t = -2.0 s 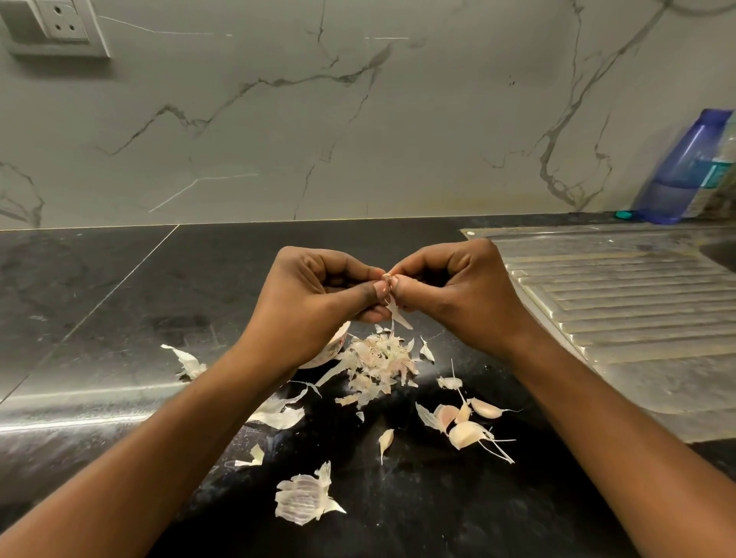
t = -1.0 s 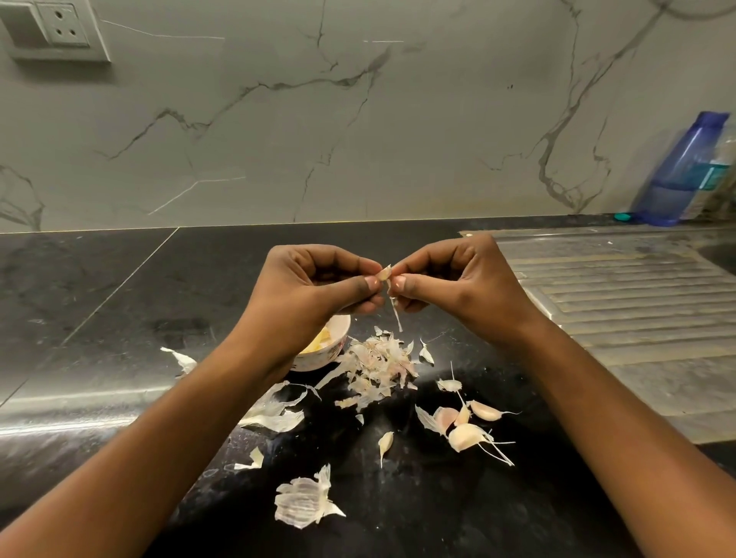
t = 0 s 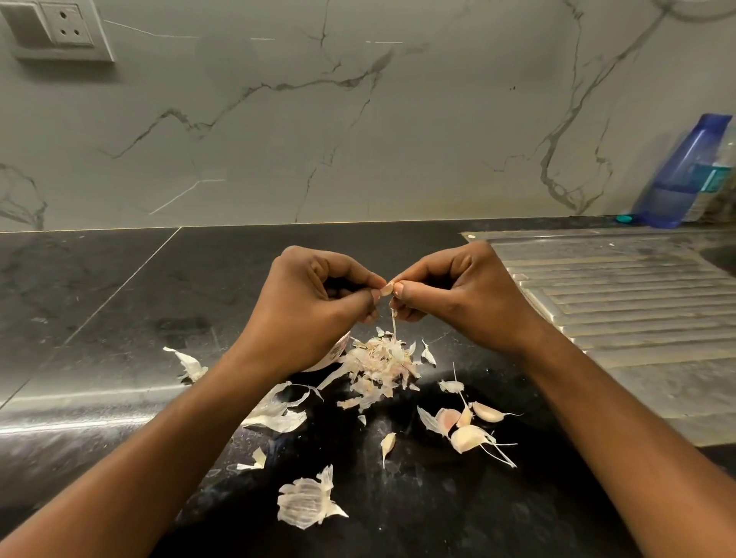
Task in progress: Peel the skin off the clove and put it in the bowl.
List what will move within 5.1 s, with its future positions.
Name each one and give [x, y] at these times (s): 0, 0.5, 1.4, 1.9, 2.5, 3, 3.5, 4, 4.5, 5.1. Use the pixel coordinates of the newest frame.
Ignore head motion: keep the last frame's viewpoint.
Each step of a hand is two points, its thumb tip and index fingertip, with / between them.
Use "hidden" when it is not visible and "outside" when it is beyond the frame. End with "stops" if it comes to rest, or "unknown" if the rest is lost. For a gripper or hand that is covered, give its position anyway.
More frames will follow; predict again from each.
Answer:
left hand: [372, 294]/[380, 286] [373, 293]/[381, 280] [375, 289]/[385, 276] [376, 291]/[385, 278] [378, 289]/[387, 283] [370, 294]/[380, 278] [375, 290]/[378, 270] [378, 296]/[380, 277] [378, 288]/[381, 271] [385, 290]/[382, 277]

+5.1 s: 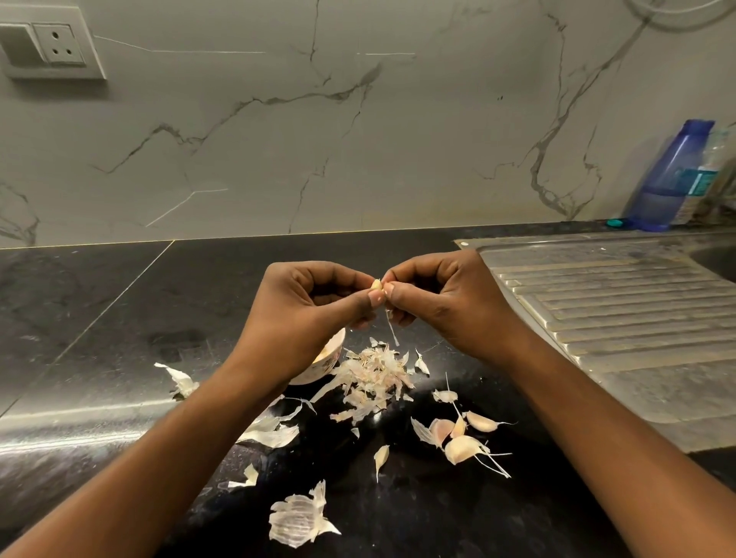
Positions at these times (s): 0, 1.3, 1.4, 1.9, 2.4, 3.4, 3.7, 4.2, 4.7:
thin strip of garlic skin: hidden hidden hidden [393, 312] [396, 310] [371, 317] [371, 321] [380, 316] [382, 316]
left hand: [375, 301]/[373, 288] [374, 307]/[378, 290] [374, 307]/[377, 290] [360, 296]/[369, 277] [367, 298]/[368, 282] [359, 298]/[364, 282] [361, 300]/[364, 286] [366, 295]/[364, 275] [366, 293]/[368, 275]

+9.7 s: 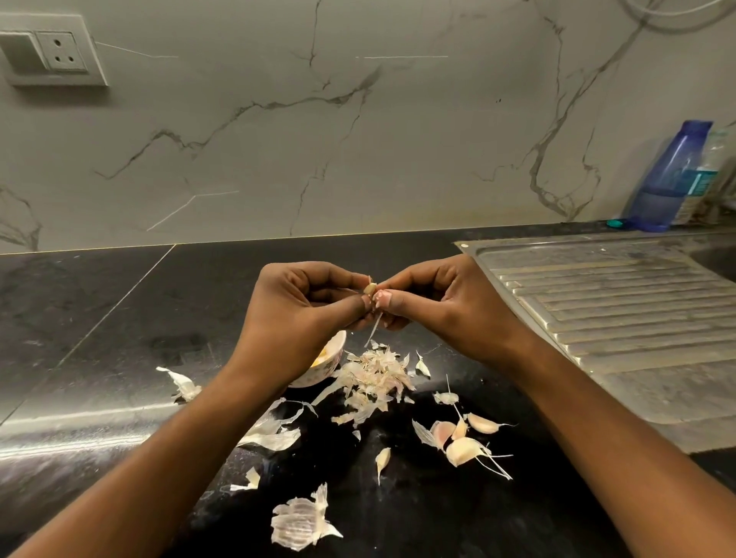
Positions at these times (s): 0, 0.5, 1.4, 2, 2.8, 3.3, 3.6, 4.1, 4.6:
small garlic clove: [370, 289] [374, 296] [374, 294] [357, 278] [355, 281] [304, 318] [294, 351] stops
thin strip of garlic skin: [377, 319] [382, 321] [385, 320] [386, 313] [390, 314] [387, 337] [390, 341] hidden hidden
left hand: [368, 303]/[366, 285] [367, 310]/[371, 290] [368, 302]/[372, 288] [347, 281]/[351, 268] [343, 283]/[343, 271] [301, 318]/[304, 320] [297, 321]/[298, 324] [385, 334]/[379, 334] [437, 461]/[487, 439]
right hand: [387, 299]/[377, 294] [387, 303]/[379, 298] [386, 296]/[382, 294] [392, 294]/[388, 293] [392, 297]/[390, 297] [395, 335]/[387, 327] [412, 320]/[391, 334] [388, 339]/[387, 341] [400, 344]/[387, 336]

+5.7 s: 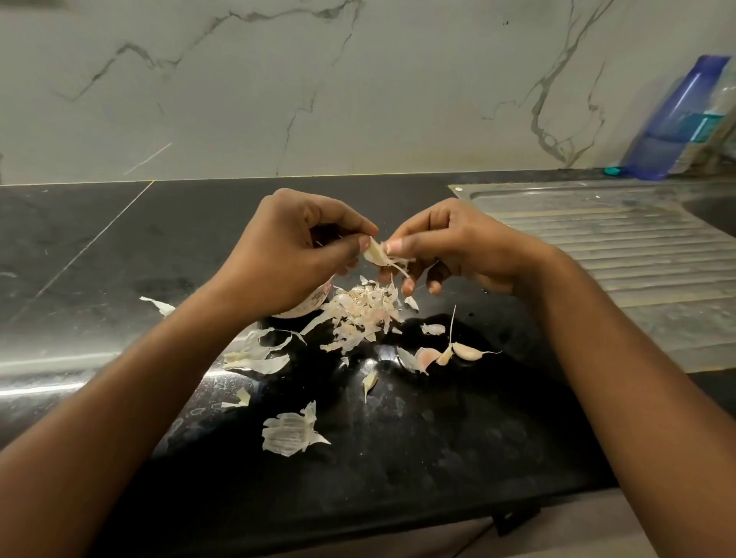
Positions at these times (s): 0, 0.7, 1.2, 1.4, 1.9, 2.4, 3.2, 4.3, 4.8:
large garlic clove: [376, 253] [376, 250] [382, 239] [385, 227] [381, 242] [379, 243] [371, 244] [366, 240] [362, 234]
papery piece of garlic skin: hidden hidden [365, 238] [363, 253] [384, 344] [389, 358] stops
left hand: [361, 244]/[371, 232] [369, 253]/[367, 231] [356, 241]/[359, 221] [352, 248]/[355, 229] [384, 330]/[390, 311] [378, 311]/[390, 293] [360, 248]/[362, 231] [355, 246]/[359, 228] [351, 238]/[354, 220]
right hand: [392, 249]/[385, 265] [389, 260]/[380, 249] [394, 251]/[384, 242] [398, 234]/[390, 229] [392, 248]/[387, 247] [391, 253]/[386, 250] [387, 248]/[378, 244] [376, 234]/[372, 238] [377, 241]/[370, 237]

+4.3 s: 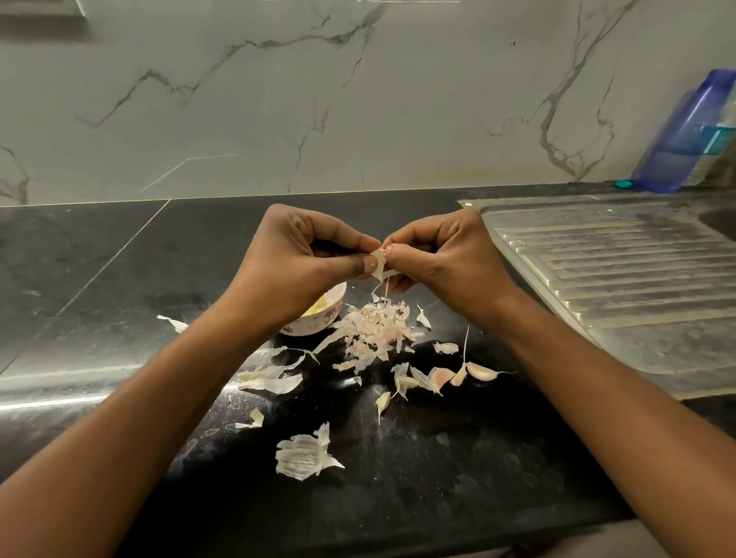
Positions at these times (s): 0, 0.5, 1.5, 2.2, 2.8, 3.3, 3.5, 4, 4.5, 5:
large garlic clove: [378, 260] [374, 254] [380, 246] [375, 251] [370, 246] [376, 253] [378, 257] [380, 264] [374, 253] [369, 253]
right hand: [387, 253]/[383, 257] [388, 260]/[382, 256] [388, 252]/[388, 253] [387, 252]/[387, 247] [399, 242]/[401, 245] [390, 256]/[387, 249] [389, 262]/[385, 253] [388, 262]/[384, 258] [398, 246]/[391, 245] [397, 262]/[392, 253]

